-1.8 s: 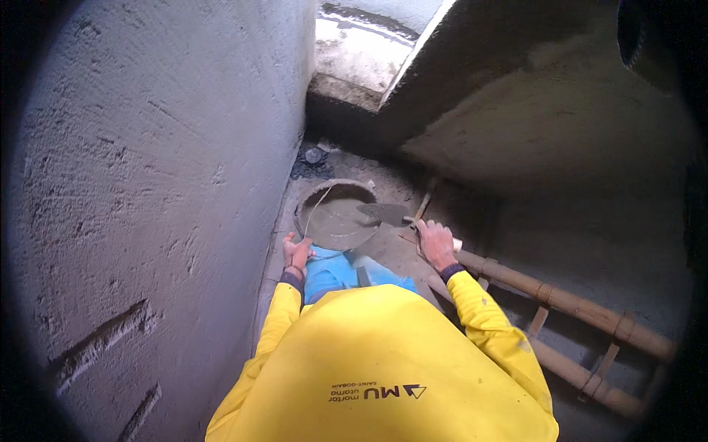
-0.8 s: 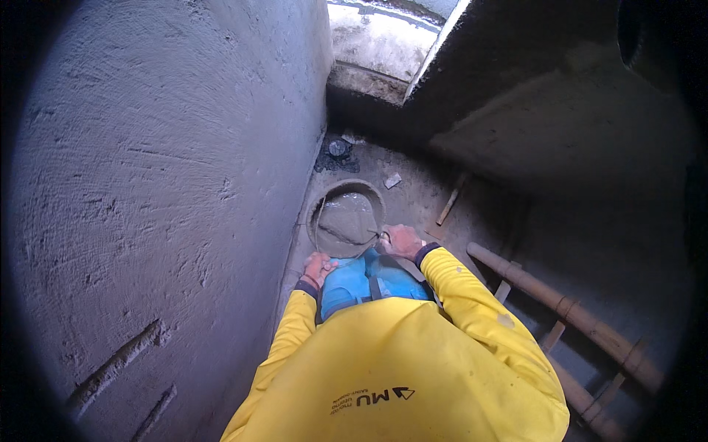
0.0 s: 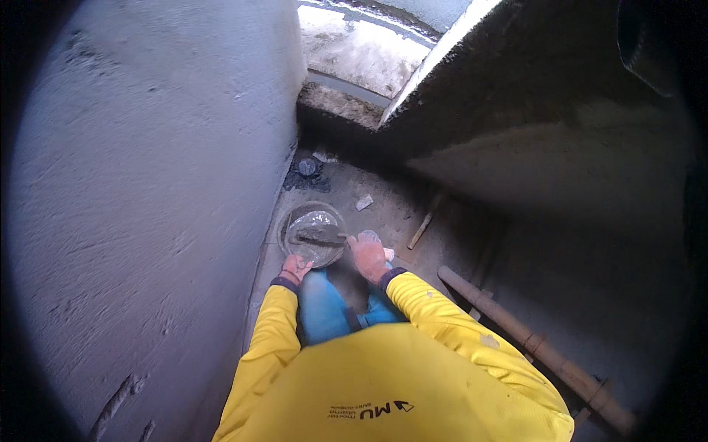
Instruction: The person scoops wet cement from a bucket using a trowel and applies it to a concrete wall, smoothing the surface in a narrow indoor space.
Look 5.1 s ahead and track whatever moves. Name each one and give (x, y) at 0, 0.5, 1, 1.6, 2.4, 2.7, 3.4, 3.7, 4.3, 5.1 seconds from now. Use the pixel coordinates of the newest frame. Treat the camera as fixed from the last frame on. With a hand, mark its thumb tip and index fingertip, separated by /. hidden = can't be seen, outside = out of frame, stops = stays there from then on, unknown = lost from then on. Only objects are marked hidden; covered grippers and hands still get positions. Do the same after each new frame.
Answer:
round grey cement bucket: (312, 234) (320, 213) (312, 219) (316, 214) stops
pointed masonry trowel with wooden handle: (334, 238) (337, 205) (319, 210) (335, 211) (321, 193) (320, 139) (335, 207) (325, 210) (318, 128) (336, 208)
left hand: (300, 255)/(300, 259) (309, 234)/(310, 237) (292, 234)/(293, 243) (291, 230)/(299, 231) (289, 229)/(296, 230) (289, 228)/(297, 229) stops
right hand: (357, 250)/(352, 241) (351, 209)/(349, 205) (329, 207)/(329, 204) (339, 206)/(341, 203) (338, 190)/(343, 192) (336, 146)/(343, 144) (341, 206)/(341, 201) (344, 204)/(343, 198) (334, 136)/(340, 136) (340, 201)/(343, 200)

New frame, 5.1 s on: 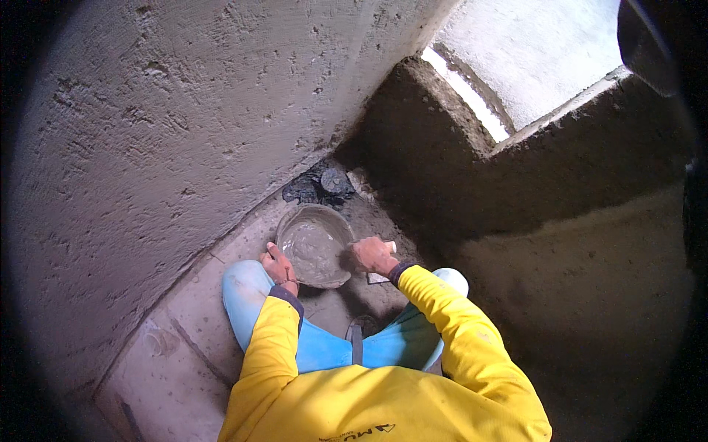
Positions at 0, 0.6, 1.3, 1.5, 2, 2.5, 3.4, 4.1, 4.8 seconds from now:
round grey cement bucket: (315, 246) (315, 245) (316, 244) (318, 246) (321, 243) (318, 244) (328, 246) (321, 243) (330, 250)
pointed masonry trowel with wooden handle: (345, 260) (366, 230) (342, 232) (351, 255) (344, 248) (396, 185) (358, 261) (479, 134) (358, 260)
left hand: (268, 243)/(276, 255) (262, 244)/(270, 255) (269, 242)/(277, 250) (273, 241)/(282, 251) (275, 239)/(282, 252) (269, 238)/(277, 250) (288, 233)/(291, 245) (277, 234)/(283, 248) (299, 234)/(300, 249)
right hand: (357, 253)/(361, 254) (389, 237)/(385, 238) (363, 234)/(363, 230) (358, 249)/(362, 250) (364, 254)/(367, 246) (425, 203)/(419, 209) (374, 262)/(377, 257) (485, 151)/(479, 154) (366, 257)/(371, 256)

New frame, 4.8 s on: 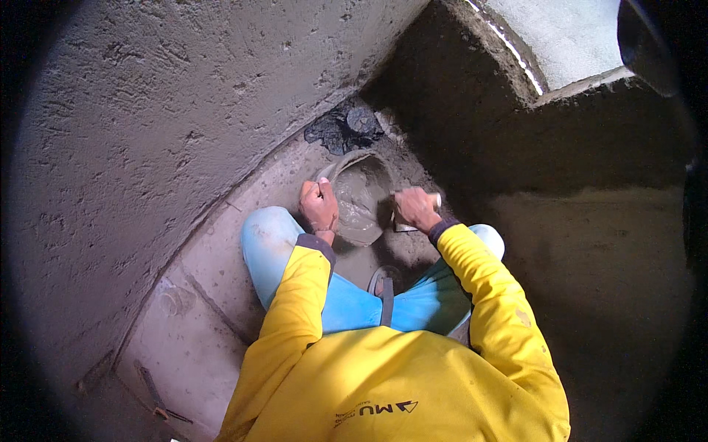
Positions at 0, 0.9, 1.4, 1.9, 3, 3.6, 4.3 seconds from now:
pointed masonry trowel with wooden handle: (386, 208) (454, 164) (403, 176) (375, 211) (440, 170) (380, 210) (537, 144)
right hand: (396, 205)/(401, 204) (474, 185)/(468, 187) (428, 188)/(428, 181) (395, 219)/(399, 213) (474, 185)/(474, 181) (409, 221)/(410, 213) (552, 181)/(551, 181)

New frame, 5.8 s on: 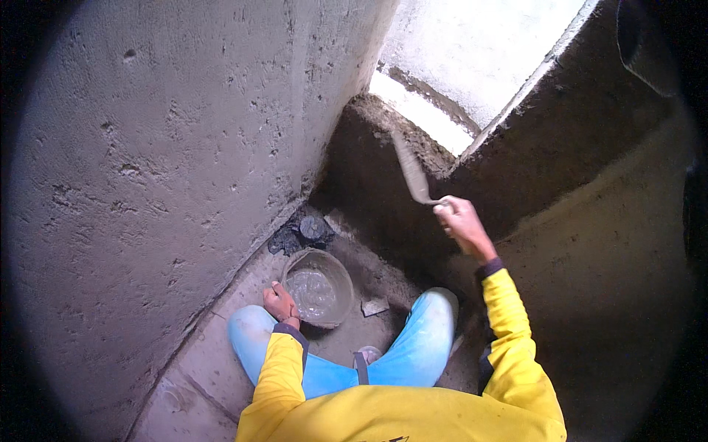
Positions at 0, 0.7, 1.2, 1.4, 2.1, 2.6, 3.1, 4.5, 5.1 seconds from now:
pointed masonry trowel with wooden handle: (418, 185) (401, 197) (458, 221) (427, 222) (383, 270) (343, 305) (368, 287) (424, 261) (407, 315)
left hand: (275, 281)/(279, 294) (268, 282)/(271, 292) (272, 279)/(277, 290) (270, 281)/(275, 293) (278, 278)/(285, 290) (284, 280)/(287, 293) (267, 280)/(270, 293) (255, 286)/(262, 297) (261, 281)/(265, 288)
right hand: (436, 208)/(435, 210) (414, 218)/(417, 215) (480, 244)/(485, 239) (467, 248)/(464, 250) (406, 270)/(405, 264) (356, 302)/(356, 299) (397, 292)/(398, 284) (435, 270)/(439, 263) (433, 320)/(428, 320)

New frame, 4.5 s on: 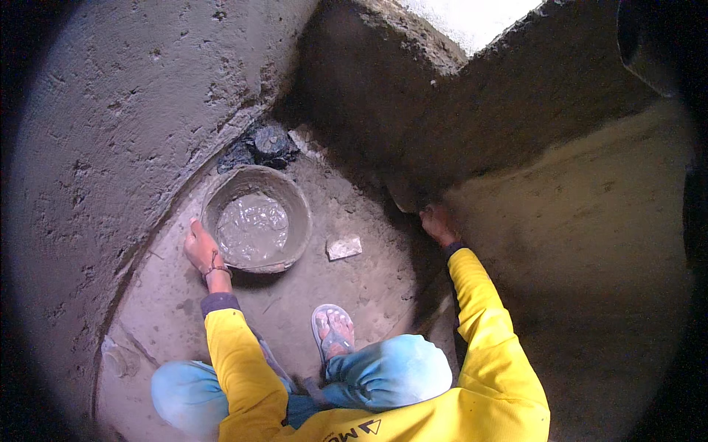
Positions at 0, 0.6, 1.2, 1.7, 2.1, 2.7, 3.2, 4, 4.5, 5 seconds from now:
round grey cement bucket: (256, 219) (256, 215) (286, 234) (305, 255) (296, 252) (300, 254) (311, 260) (296, 251) (308, 254) (306, 262)
pointed masonry trowel with wooden handle: (407, 199) (387, 262) (405, 233) (335, 260) (326, 265) (497, 153) (339, 241) (390, 241) (437, 192) (332, 274)
left hand: (189, 218)/(201, 235) (195, 210)/(203, 222) (230, 216)/(234, 219) (260, 218)/(264, 219) (243, 214)/(244, 220) (250, 213)/(254, 222) (273, 219)/(273, 224) (246, 214)/(249, 225) (266, 213)/(266, 222) (270, 221)/(270, 221)
right hand: (420, 211)/(425, 204) (425, 272)/(416, 271) (446, 245)/(444, 235) (350, 259)/(349, 250) (360, 276)/(362, 262) (498, 184)/(495, 190) (357, 250)/(360, 244) (438, 258)/(428, 260) (470, 216)/(476, 209) (345, 278)/(348, 270)

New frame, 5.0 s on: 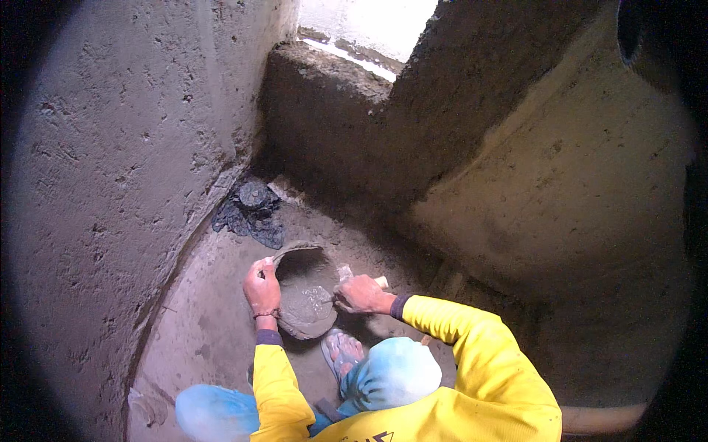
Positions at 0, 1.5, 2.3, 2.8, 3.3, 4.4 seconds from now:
round grey cement bucket: (304, 291) (291, 283) stops
pointed masonry trowel with wooden handle: (331, 299) (411, 205) (463, 164) (422, 171) (382, 193) (445, 178)
left hand: (267, 259)/(268, 260) (239, 257)/(244, 265) (241, 253)/(247, 266) (239, 256)/(246, 270) (238, 258)/(246, 269) (240, 253)/(245, 262)
right hand: (343, 300)/(345, 294) (436, 210)/(435, 206) (498, 203)/(493, 208) (455, 185)/(457, 186) (399, 196)/(408, 194) (479, 208)/(467, 210)

